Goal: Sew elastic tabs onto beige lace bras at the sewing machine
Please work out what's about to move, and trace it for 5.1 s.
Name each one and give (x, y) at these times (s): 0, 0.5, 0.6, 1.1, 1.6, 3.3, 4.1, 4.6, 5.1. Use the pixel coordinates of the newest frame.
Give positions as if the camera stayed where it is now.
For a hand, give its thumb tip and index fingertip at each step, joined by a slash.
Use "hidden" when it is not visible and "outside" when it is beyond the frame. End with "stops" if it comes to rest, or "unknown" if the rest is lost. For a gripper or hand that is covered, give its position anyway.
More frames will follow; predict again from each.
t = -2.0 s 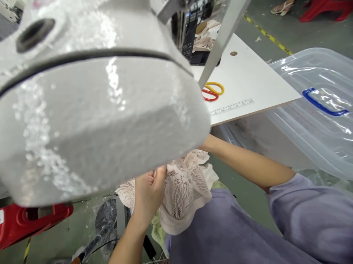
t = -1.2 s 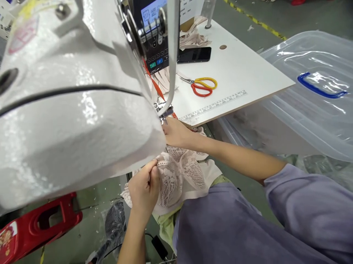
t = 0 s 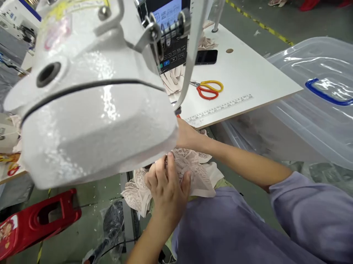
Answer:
beige lace bra: (190, 173) (195, 170) (195, 169) (185, 170) (187, 176) (177, 182) (200, 200) (189, 203) (186, 199)
beige elastic strap: hidden hidden hidden hidden hidden (232, 157) (187, 184) (182, 186) (179, 186)
left hand: (186, 171)/(172, 154) (183, 167)/(177, 151) (182, 167)/(174, 151) (148, 165)/(149, 159) (153, 165)/(151, 182) (146, 183)/(142, 175) (190, 187)/(188, 192) (174, 192)/(176, 188) (178, 193)/(182, 193)
right hand: (162, 134)/(161, 134) (160, 130)/(159, 132) (161, 131)/(158, 131) (159, 131)/(158, 130) (161, 132)/(160, 130) (242, 114)/(236, 119) (194, 192)/(188, 187) (189, 195)/(188, 194) (189, 202)/(190, 203)

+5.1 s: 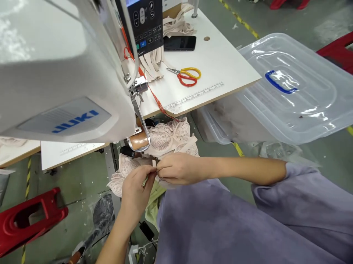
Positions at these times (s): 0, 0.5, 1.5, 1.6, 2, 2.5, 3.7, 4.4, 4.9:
beige lace bra: (160, 176) (160, 179) (162, 174) (162, 174) (162, 172) (158, 157) (156, 149) (154, 150) (150, 152)
beige elastic strap: (154, 166) (153, 162) (153, 161) (154, 161) (158, 156) (145, 139) hidden hidden hidden
left hand: (153, 172)/(156, 172) (152, 162)/(154, 162) (150, 166)/(152, 165) (150, 165)/(151, 160) (148, 160)/(150, 163) (131, 155)/(139, 145) (132, 150)/(138, 143) (130, 152)/(136, 142) (130, 153)/(130, 145)
right hand: (162, 178)/(164, 180) (156, 170)/(155, 173) (157, 163)/(158, 168) (158, 164)/(157, 167) (153, 156)/(152, 158) (143, 140)/(151, 145) (143, 130)/(133, 129) (143, 130)/(132, 127) (142, 134)/(131, 123)

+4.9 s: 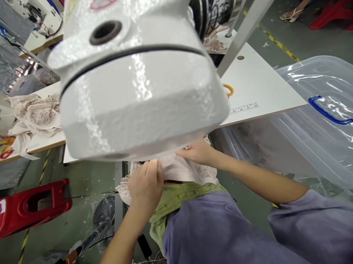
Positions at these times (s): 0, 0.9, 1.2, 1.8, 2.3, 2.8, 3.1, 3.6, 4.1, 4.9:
beige lace bra: (179, 169) (170, 199) (177, 193) (181, 193) (193, 186) (188, 188) (184, 195) (179, 195) (174, 196) (193, 188)
red and yellow scissors: (227, 90) (227, 90) (227, 90) (227, 90) (217, 87) (230, 183) (197, 186) (198, 191) (184, 191) (208, 100)
beige elastic strap: hidden (153, 175) (160, 177) (164, 171) (172, 173) (168, 173) (168, 176) (165, 182) (160, 181) (167, 173)
left hand: (156, 165)/(157, 157) (146, 184)/(147, 183) (155, 177)/(159, 178) (161, 173)/(166, 176) (171, 173)/(172, 183) (164, 174)/(169, 175) (166, 178)/(171, 177) (160, 176)/(163, 183) (159, 177)/(163, 182) (157, 176)/(161, 172)
right hand: (172, 148)/(162, 135) (154, 175)/(156, 176) (161, 185)/(160, 183) (167, 176)/(162, 175) (221, 90)/(219, 87) (224, 182)/(220, 161) (199, 193)/(188, 177) (198, 195)/(189, 181) (184, 194)/(176, 180) (206, 112)/(203, 105)

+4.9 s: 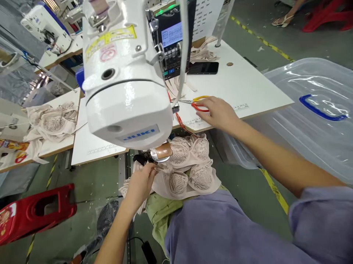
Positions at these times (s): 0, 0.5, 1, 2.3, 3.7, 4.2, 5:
beige lace bra: (186, 181) (185, 185) (185, 171) (183, 154) (184, 160) (180, 195) (217, 216)
beige elastic strap: (164, 169) hidden hidden hidden (172, 132) (199, 176) (177, 211)
left hand: (155, 171)/(158, 168) (171, 167)/(173, 180) (166, 161)/(168, 161) (159, 158)/(159, 152) (158, 159)/(161, 154) (178, 185)/(176, 178) (200, 262)/outside
right hand: (196, 113)/(194, 108) (188, 180)/(185, 172) (171, 144)/(177, 143) (164, 132)/(164, 132) (172, 138)/(171, 142) (180, 192)/(178, 191) (219, 181)/(204, 175)

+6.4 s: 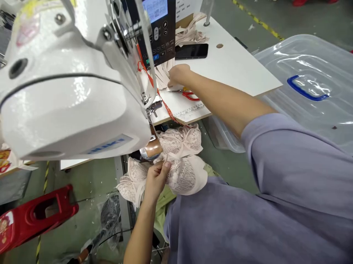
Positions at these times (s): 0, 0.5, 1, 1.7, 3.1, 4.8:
beige lace bra: (183, 173) (182, 173) (184, 173) (178, 178) (164, 178) (165, 169)
beige elastic strap: hidden hidden hidden (183, 140) (157, 151) hidden
left hand: (170, 162)/(166, 176) (169, 164)/(170, 176) (169, 164)/(167, 178) (162, 169)/(165, 178) (152, 165)/(158, 156) (151, 160)/(155, 150)

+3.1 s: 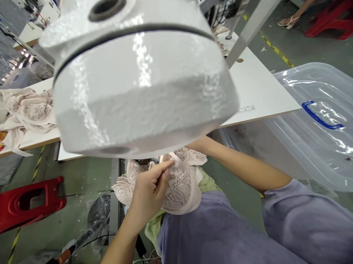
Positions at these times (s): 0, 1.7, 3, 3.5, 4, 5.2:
beige lace bra: (179, 187) (182, 178) (185, 167) (192, 166) (191, 165) (181, 170)
beige elastic strap: (173, 156) hidden (172, 148) hidden hidden (170, 148)
left hand: (167, 170)/(173, 161) (166, 165)/(171, 154) (159, 168)/(154, 154) (181, 168)/(174, 151) (178, 164)/(174, 146) (166, 158)/(153, 148)
right hand: (163, 132)/(166, 133) (163, 132)/(164, 131) (166, 130)/(166, 130) (167, 130)/(167, 132) (168, 129)/(166, 127) (177, 149)/(178, 144)

